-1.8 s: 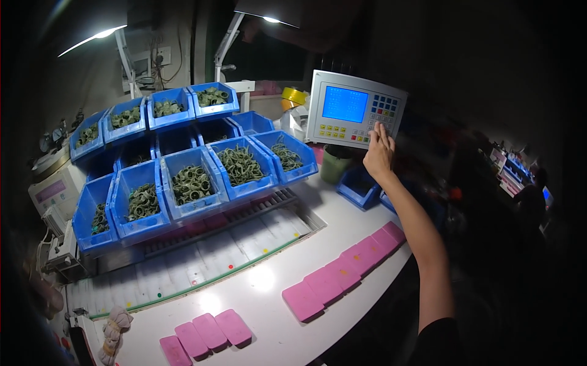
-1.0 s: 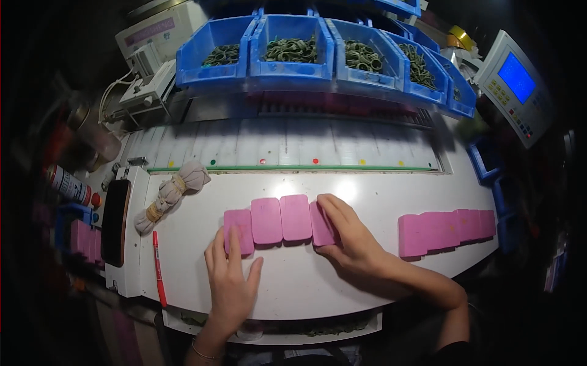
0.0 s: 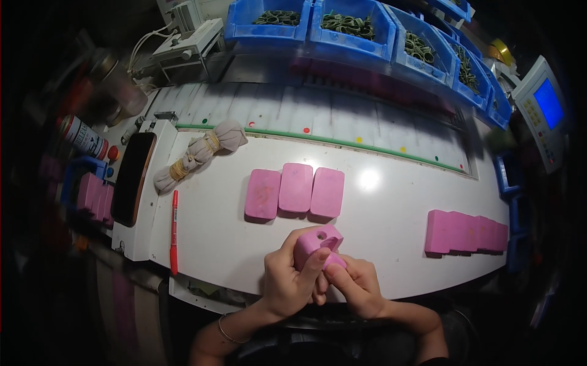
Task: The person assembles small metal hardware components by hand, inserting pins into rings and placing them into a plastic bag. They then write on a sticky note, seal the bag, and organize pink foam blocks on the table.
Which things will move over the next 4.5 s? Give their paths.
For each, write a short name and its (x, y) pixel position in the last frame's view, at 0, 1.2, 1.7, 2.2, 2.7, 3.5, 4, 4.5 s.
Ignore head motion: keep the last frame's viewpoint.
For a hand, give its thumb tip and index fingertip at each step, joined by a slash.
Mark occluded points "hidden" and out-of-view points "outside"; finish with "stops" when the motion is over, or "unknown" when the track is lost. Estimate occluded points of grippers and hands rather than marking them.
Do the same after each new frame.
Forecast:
pink rubber mold with round hole: (318, 249) (304, 252) (304, 252) (303, 251) (315, 272) (307, 279) (295, 268) (271, 258)
red pen: (174, 233) (174, 233) (187, 305) hidden hidden hidden hidden hidden
pink and yellow mold insert: hidden hidden hidden hidden hidden (309, 260) (319, 278) (318, 285)
dark green ring: hidden hidden hidden hidden hidden (309, 268) (323, 275) (323, 279)
left hand: (326, 252)/(323, 236) (192, 248)/(173, 240) (185, 313)/(179, 309) (213, 285)/(208, 275) (320, 276)/(306, 237) (262, 241)/(328, 247) (277, 254)/(300, 236) (323, 292)/(312, 275)
right hand: (331, 266)/(318, 285) (323, 246)/(325, 222) (325, 278)/(319, 274) (323, 276)/(312, 227) (325, 279)/(313, 253) (329, 319)/(327, 306) (333, 284)/(341, 271) (329, 285)/(331, 272)

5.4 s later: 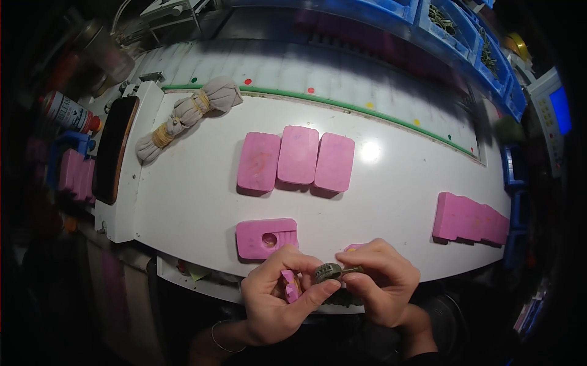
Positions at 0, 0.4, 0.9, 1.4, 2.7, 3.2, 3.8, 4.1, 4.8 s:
pink and yellow mold insert: (291, 285) (299, 282) (300, 294) (311, 310) (338, 242) (321, 248) (328, 247) (330, 261) (337, 252)
dark green ring: (327, 274) (326, 268) (331, 287) (346, 294) hidden hidden hidden hidden hidden
left hand: (333, 284)/(321, 269) (335, 282)/(331, 273) (323, 276)/(330, 266) (314, 284)/(339, 271) (336, 236)/(337, 214) (318, 251)/(314, 219) (333, 276)/(327, 257) (343, 273)/(342, 247) (352, 260)/(349, 209)
right hand: (341, 275)/(342, 259) (341, 279)/(344, 263) (349, 298)/(355, 299) (361, 288)/(371, 269) (348, 244)/(341, 231) (325, 254)/(323, 238) (331, 249)/(329, 237) (345, 226)/(342, 221) (209, 131)/(181, 116)

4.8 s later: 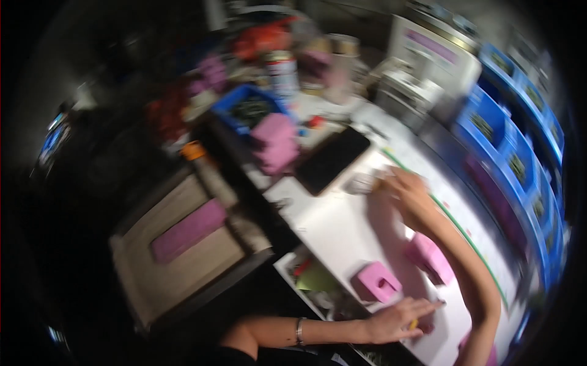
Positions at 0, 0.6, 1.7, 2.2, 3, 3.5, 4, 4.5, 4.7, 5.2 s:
pink rubber mold with round hole: (378, 282) (378, 282) (378, 282) (378, 282) (378, 282) (378, 282) (397, 298) (404, 304) (406, 303) (406, 309)
tied cloth powder pouch: (381, 182) (467, 308) (427, 328) (427, 328) (437, 328) (455, 330) stops
small pink plug with yellow tip: (428, 328) (428, 328) (428, 328) (428, 328) (428, 328) (428, 328) (428, 328) (411, 332) (407, 332) hidden
pink and yellow mold insert: (415, 323) (413, 320) (425, 306) (429, 306) (406, 320) (424, 302) stops
left hand: (417, 333)/(440, 299) (408, 341)/(435, 286) (408, 336)/(432, 271) (408, 339)/(436, 272) (408, 330)/(434, 299) (392, 310)/(410, 275) (390, 273)/(402, 286) (404, 269)/(411, 291) (401, 269)/(410, 296) (402, 286)/(407, 290)
right hand: (393, 202)/(384, 178) (463, 327)/(466, 300) (423, 341)/(420, 323) (424, 344)/(424, 322) (440, 352)/(445, 317) (434, 338)/(446, 321) (381, 350)/(386, 337) (412, 335)/(425, 326) (400, 336)/(417, 324) (456, 309)/(461, 310)

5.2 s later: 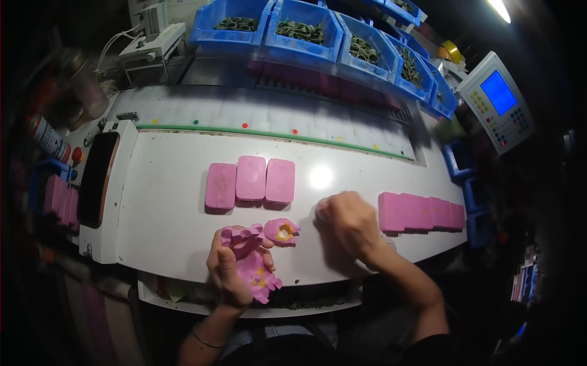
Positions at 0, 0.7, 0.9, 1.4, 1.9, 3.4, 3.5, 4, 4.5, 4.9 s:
pink rubber mold with round hole: (249, 262) (232, 258) (231, 256) (247, 250) (250, 254) (259, 275) (258, 280) (270, 274) (281, 274) (295, 278)
small pink plug with yellow tip: hidden hidden hidden (324, 230) (324, 230) (316, 238) (315, 241) (338, 218) (310, 265) (307, 282)
pink and yellow mold insert: (282, 231) (282, 231) (282, 231) (260, 236) (277, 229) (263, 256) hidden hidden hidden hidden
left hand: (213, 247)/(245, 236) (188, 233)/(243, 237) (192, 230)/(229, 223) (211, 216)/(243, 218) (211, 222)/(250, 225) (275, 264)/(278, 240) (274, 268)/(277, 240) (266, 264)/(263, 226) (268, 254)/(259, 216) (278, 258)/(279, 224)
right hand: (329, 208)/(336, 205) (311, 231)/(311, 216) (282, 246)/(285, 215) (271, 247)/(259, 228) (282, 238)/(288, 223) (318, 244)/(320, 228) (316, 247)/(319, 232) (341, 220)/(343, 218) (317, 266)/(317, 262) (315, 281)/(314, 279)

